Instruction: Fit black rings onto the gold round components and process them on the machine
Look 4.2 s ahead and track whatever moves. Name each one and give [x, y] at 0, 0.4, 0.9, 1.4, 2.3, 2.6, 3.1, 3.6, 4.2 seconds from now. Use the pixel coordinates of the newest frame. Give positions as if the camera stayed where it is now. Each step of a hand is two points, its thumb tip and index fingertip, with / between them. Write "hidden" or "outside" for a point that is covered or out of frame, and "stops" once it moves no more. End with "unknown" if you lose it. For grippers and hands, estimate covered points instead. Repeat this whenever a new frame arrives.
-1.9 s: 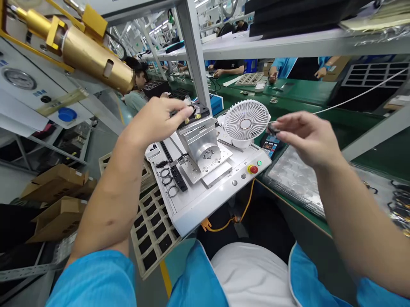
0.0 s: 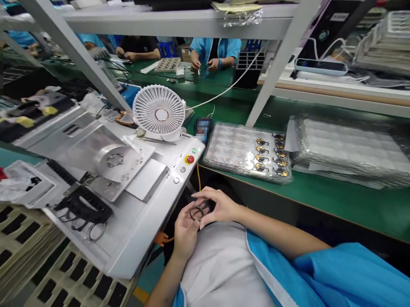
black ring: [196, 213] [195, 213] [193, 216] [195, 228] [199, 224] [201, 228] [190, 227] [175, 227] [177, 228]
gold round component with flex cable: [261, 142] [263, 139] [264, 137] [191, 210] [175, 201] [184, 203] [185, 209] [167, 232] [170, 232]
left hand: [195, 220]/[193, 203] [199, 218]/[192, 204] [198, 221]/[191, 206] [194, 241]/[194, 202] [209, 236]/[193, 205] [211, 241]/[193, 208] [200, 238]/[183, 214] [185, 240]/[168, 219] [186, 242]/[168, 220]
right hand: [197, 230]/[189, 199] [248, 143]/[250, 143] [255, 138]/[256, 139] [196, 203]/[199, 207] [180, 204]/[178, 197] [186, 201]/[192, 199] [186, 208]/[194, 203] [173, 232]/[183, 217] [175, 231]/[182, 215]

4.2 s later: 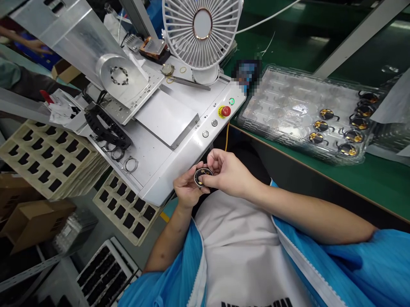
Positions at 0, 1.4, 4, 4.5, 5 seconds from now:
black ring: [203, 177] [189, 166] hidden hidden hidden
gold round component with flex cable: [204, 177] [189, 166] hidden hidden hidden
black ring: hidden hidden [112, 20] [91, 28] [202, 140]
left hand: [210, 192]/[194, 168] [202, 173]/[175, 153] [86, 167]/[74, 162] outside [205, 151]/[199, 120]
right hand: [202, 179]/[210, 166] [185, 123]/[202, 127] [272, 157]/[272, 155] [236, 176]/[237, 180] [255, 155]/[246, 170]

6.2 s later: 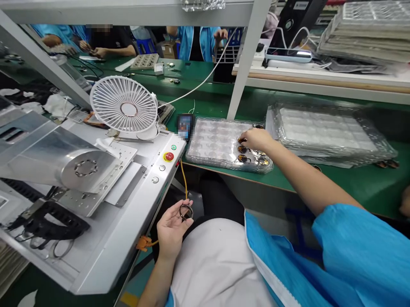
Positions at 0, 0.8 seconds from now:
black ring: [186, 211] [197, 225]
gold round component with flex cable: [242, 140] [191, 195]
left hand: [190, 218]/[181, 202] [191, 250]/[187, 198]
right hand: [239, 135]/[247, 142] [193, 198]/[190, 202]

